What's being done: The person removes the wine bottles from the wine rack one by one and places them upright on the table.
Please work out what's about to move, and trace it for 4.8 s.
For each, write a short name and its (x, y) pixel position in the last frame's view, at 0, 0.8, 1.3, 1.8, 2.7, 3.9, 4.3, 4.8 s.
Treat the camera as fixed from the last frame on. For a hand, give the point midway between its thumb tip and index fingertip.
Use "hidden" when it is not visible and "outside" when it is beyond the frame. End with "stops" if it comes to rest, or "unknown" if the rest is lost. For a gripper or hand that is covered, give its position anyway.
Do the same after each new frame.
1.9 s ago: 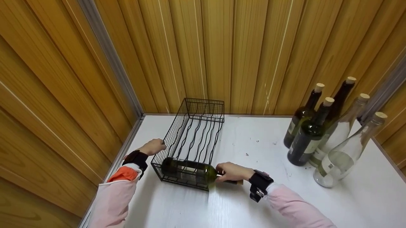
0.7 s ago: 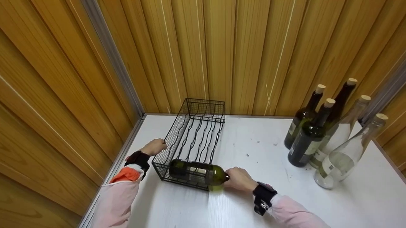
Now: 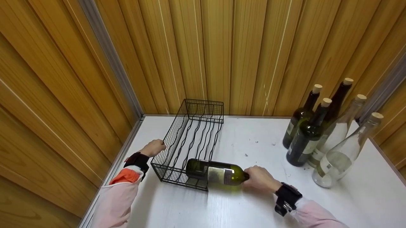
dark green wine bottle with cork and label: (224, 174) (244, 168) (256, 163) (263, 157) (262, 146) stops
right hand: (248, 185) (274, 179) (286, 174) (294, 166) (293, 144) stops

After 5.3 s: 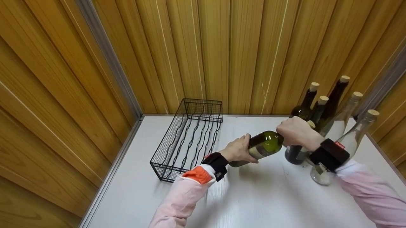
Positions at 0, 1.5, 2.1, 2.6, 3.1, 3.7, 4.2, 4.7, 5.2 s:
dark green wine bottle with cork and label: (261, 146) (260, 150) (254, 144) (250, 142) (249, 142) (252, 145) (253, 146) (255, 148) (257, 148)
right hand: (291, 140) (279, 147) (277, 102) (275, 105) (266, 112) (257, 114) (253, 116) (254, 119) (258, 119)

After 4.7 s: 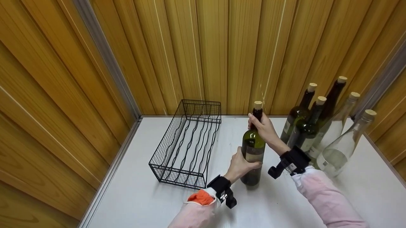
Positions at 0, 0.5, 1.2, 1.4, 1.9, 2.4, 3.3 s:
dark green wine bottle with cork and label: (254, 148) (256, 148) (279, 153) (289, 154) (308, 156) stops
left hand: (258, 159) (259, 159) (253, 163) stops
right hand: (253, 120) (257, 120) (284, 124) (296, 126) (317, 127) (322, 129) (320, 130)

